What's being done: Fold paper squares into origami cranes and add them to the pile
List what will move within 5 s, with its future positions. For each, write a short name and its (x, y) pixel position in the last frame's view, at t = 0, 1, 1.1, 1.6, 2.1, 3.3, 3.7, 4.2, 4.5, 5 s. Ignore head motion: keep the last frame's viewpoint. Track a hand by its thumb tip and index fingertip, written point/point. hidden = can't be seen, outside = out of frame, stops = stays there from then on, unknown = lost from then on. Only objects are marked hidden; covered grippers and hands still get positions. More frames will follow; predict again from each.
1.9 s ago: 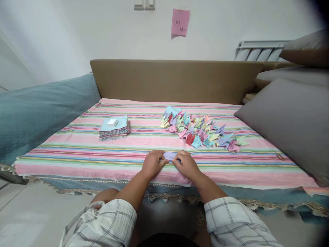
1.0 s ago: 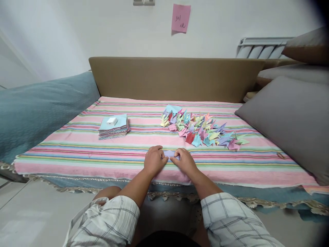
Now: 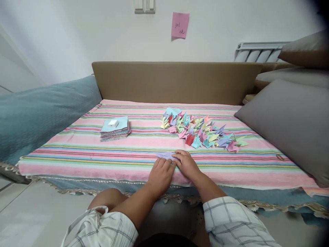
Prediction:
left hand: (171, 169)/(176, 163) (165, 164)/(171, 163) (164, 163)/(170, 162) (168, 164)/(169, 158) (168, 160)/(166, 162) (167, 157)/(164, 160) (166, 158)/(165, 156) (165, 157)/(170, 156) (166, 158)/(171, 156) (166, 164)/(172, 162)

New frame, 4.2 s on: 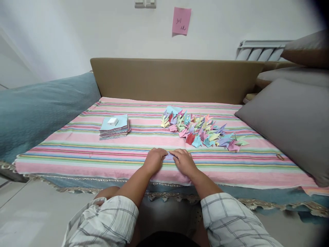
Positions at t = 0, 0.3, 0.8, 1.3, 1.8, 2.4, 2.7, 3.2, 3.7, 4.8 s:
left hand: (165, 156)/(170, 155) (166, 157)/(171, 155) (166, 163)/(172, 161) (163, 165)/(172, 160) (163, 165)/(170, 159) (162, 159)/(164, 155) (168, 155)/(168, 155) (167, 157)/(168, 154) (175, 155)/(171, 154) (172, 152)/(166, 157)
right hand: (174, 157)/(168, 152) (174, 158)/(168, 152) (176, 159)/(169, 155) (177, 164)/(176, 157) (168, 171)/(168, 156) (170, 163)/(167, 156) (171, 159)/(167, 157) (172, 157)/(178, 144) (173, 152)/(173, 147) (171, 153)/(173, 154)

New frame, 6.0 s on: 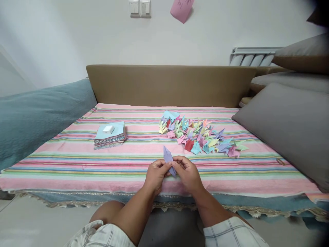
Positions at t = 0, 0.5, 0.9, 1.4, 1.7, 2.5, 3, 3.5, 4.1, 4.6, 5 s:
purple origami paper: (169, 161) (174, 160) (175, 162) (175, 163) (175, 163) (175, 164) (175, 164) (173, 165) (173, 164) (173, 165) (173, 169)

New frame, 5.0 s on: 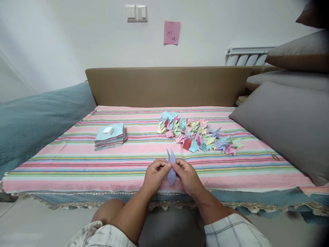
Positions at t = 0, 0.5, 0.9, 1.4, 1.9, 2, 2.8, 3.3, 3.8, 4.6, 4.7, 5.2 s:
purple origami paper: (171, 167) (171, 167) (171, 167) (169, 169) (169, 170) (169, 170) (167, 174) (171, 171) (171, 172) (174, 170) (174, 170) (172, 173)
left hand: (171, 166)/(169, 169) (172, 167)/(169, 166) (171, 166)/(169, 162) (170, 166)/(165, 161) (168, 164)/(166, 161) (168, 164)/(166, 161) (165, 161)/(159, 158) (169, 164)/(168, 166) (171, 167)/(167, 168) (173, 168)/(166, 163) (173, 169)/(167, 163) (175, 173)/(168, 165)
right hand: (172, 164)/(170, 165) (171, 165)/(170, 163) (171, 166)/(169, 162) (167, 170)/(168, 169) (167, 171)/(168, 170) (167, 171)/(167, 170) (165, 174)/(164, 171) (169, 168)/(168, 166) (171, 170)/(168, 168) (173, 166)/(172, 165) stops

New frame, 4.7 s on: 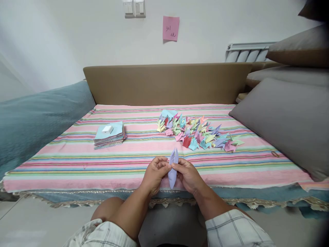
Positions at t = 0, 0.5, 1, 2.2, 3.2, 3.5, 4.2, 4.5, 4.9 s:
purple origami paper: (173, 168) (171, 171) (171, 172) (161, 163) (164, 163) (166, 163) (172, 162) (167, 162) (174, 161)
left hand: (173, 166)/(166, 161) (174, 171)/(167, 163) (176, 173)/(169, 163) (161, 161)/(160, 161) (160, 176)/(164, 158) (161, 177)/(165, 160) stops
right hand: (172, 164)/(172, 164) (172, 164)/(171, 164) (174, 160)/(175, 165) (159, 179)/(161, 161) (163, 176)/(162, 161) (164, 177)/(165, 161) (171, 177)/(180, 159) (166, 177)/(169, 158) (178, 170)/(181, 159)

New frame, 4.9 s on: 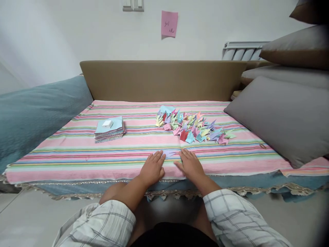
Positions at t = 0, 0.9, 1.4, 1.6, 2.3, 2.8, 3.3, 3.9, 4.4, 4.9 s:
purple origami paper: (172, 153) (166, 156) (167, 159) stops
left hand: (161, 168)/(166, 156) (165, 157)/(164, 156) (163, 159)/(167, 158) (160, 160)/(168, 157) (164, 159)/(167, 157) (165, 159)/(164, 159) (164, 156)/(162, 158) (164, 157)/(162, 155) (164, 157)/(164, 149) (164, 157)/(165, 149)
right hand: (175, 161)/(178, 151) (169, 156)/(166, 155) (173, 157)/(167, 155) (172, 157)/(166, 155) (171, 161)/(166, 157) (168, 157)/(167, 158) (168, 155)/(168, 157) (168, 155)/(169, 156) (167, 155)/(166, 151) (168, 154)/(166, 151)

